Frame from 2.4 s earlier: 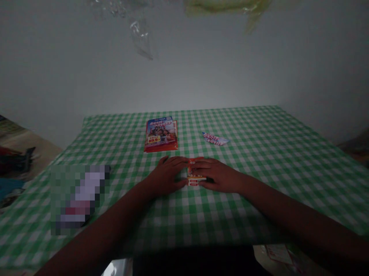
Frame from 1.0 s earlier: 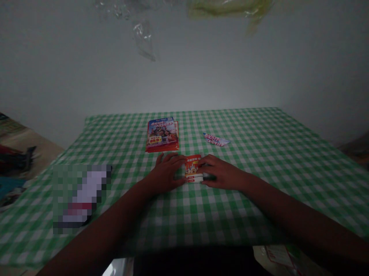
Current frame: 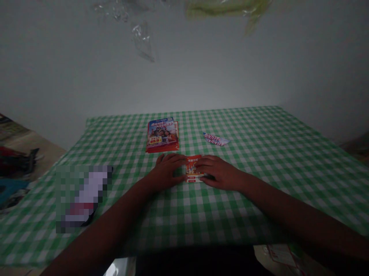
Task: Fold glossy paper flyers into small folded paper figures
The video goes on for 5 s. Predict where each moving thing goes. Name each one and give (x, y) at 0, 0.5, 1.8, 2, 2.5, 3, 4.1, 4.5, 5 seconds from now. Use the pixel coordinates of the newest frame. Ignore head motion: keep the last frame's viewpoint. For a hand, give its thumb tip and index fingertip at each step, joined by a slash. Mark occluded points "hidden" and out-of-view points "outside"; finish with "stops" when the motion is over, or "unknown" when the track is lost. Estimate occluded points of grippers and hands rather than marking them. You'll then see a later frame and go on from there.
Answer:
left hand: (186, 178)/(190, 163) (188, 177)/(190, 163) (189, 176)/(190, 162) (188, 177)/(190, 163) (189, 178)/(191, 164) (189, 178)/(190, 164) (194, 186)/(191, 165) (194, 184)/(192, 164) (193, 182)/(197, 170)
right hand: (201, 180)/(193, 173) (203, 179)/(194, 174) (201, 180)/(194, 173) (201, 179)/(194, 173) (202, 179)/(194, 173) (204, 179)/(195, 170) (201, 173)/(202, 150) (206, 170)/(197, 166) (203, 190)/(193, 177)

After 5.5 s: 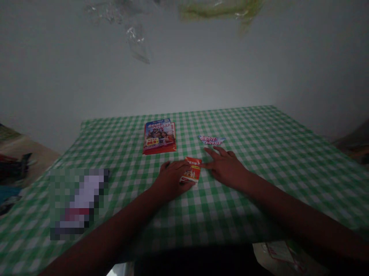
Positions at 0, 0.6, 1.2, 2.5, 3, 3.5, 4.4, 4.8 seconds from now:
left hand: (192, 184)/(192, 170) (195, 184)/(193, 169) (195, 186)/(193, 169) (193, 194)/(196, 176) (192, 202)/(195, 180) (187, 198)/(195, 179) (182, 182)/(180, 184) (178, 174)/(184, 165)
right hand: (214, 169)/(201, 164) (206, 183)/(194, 177) (199, 174)/(197, 162) (200, 184)/(190, 174) (207, 190)/(195, 176) (212, 178)/(210, 175) (202, 179)/(193, 168) (199, 176)/(192, 168)

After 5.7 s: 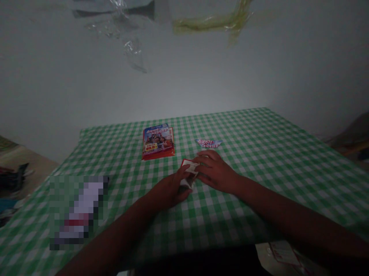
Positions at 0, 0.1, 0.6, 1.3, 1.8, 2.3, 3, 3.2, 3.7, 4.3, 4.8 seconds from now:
left hand: (188, 192)/(191, 169) (187, 191)/(192, 173) (187, 186)/(190, 184) (188, 186)/(190, 181) (189, 185)/(193, 184) (189, 182)/(190, 178) (185, 181)/(186, 174) (187, 183)/(186, 174) (186, 181)/(187, 175) stops
right hand: (199, 176)/(192, 171) (204, 175)/(199, 176) (201, 191)/(197, 190) (196, 178)/(195, 180) (193, 176)/(193, 176) (192, 168)/(195, 164) (195, 188)/(189, 174) stops

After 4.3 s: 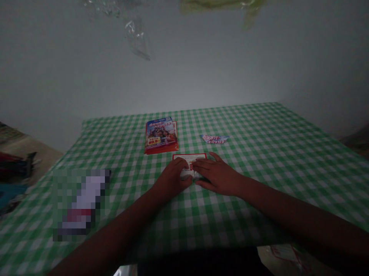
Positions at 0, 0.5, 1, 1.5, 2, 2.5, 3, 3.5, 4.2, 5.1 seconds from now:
left hand: (188, 177)/(191, 171) (189, 176)/(191, 171) (190, 177)/(192, 164) (191, 178)/(193, 167) (190, 177)/(192, 167) (193, 178)/(194, 169) (192, 179)/(193, 168) (189, 183)/(194, 170) (188, 178)/(188, 176) (190, 182)/(187, 175)
right hand: (197, 183)/(191, 169) (198, 184)/(191, 170) (199, 184)/(191, 171) (201, 184)/(193, 178) (207, 169)/(203, 167) (204, 176)/(196, 172) (208, 166)/(202, 163) (203, 175)/(194, 168) (202, 182)/(192, 175) (205, 188)/(195, 184)

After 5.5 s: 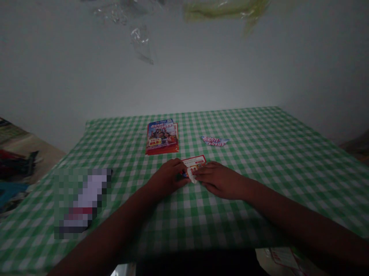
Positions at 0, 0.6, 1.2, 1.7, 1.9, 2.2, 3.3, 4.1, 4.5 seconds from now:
left hand: (189, 180)/(189, 173) (189, 179)/(190, 172) (189, 178)/(191, 171) (190, 178)/(191, 170) (190, 178)/(192, 170) (190, 178)/(193, 170) (190, 177)/(193, 170) (187, 175)/(185, 167) (180, 170)/(180, 164)
right hand: (204, 185)/(193, 182) (205, 187)/(194, 185) (202, 188)/(192, 183) (202, 180)/(191, 173) (202, 181)/(191, 173) (200, 181)/(192, 172) (207, 186)/(193, 187) stops

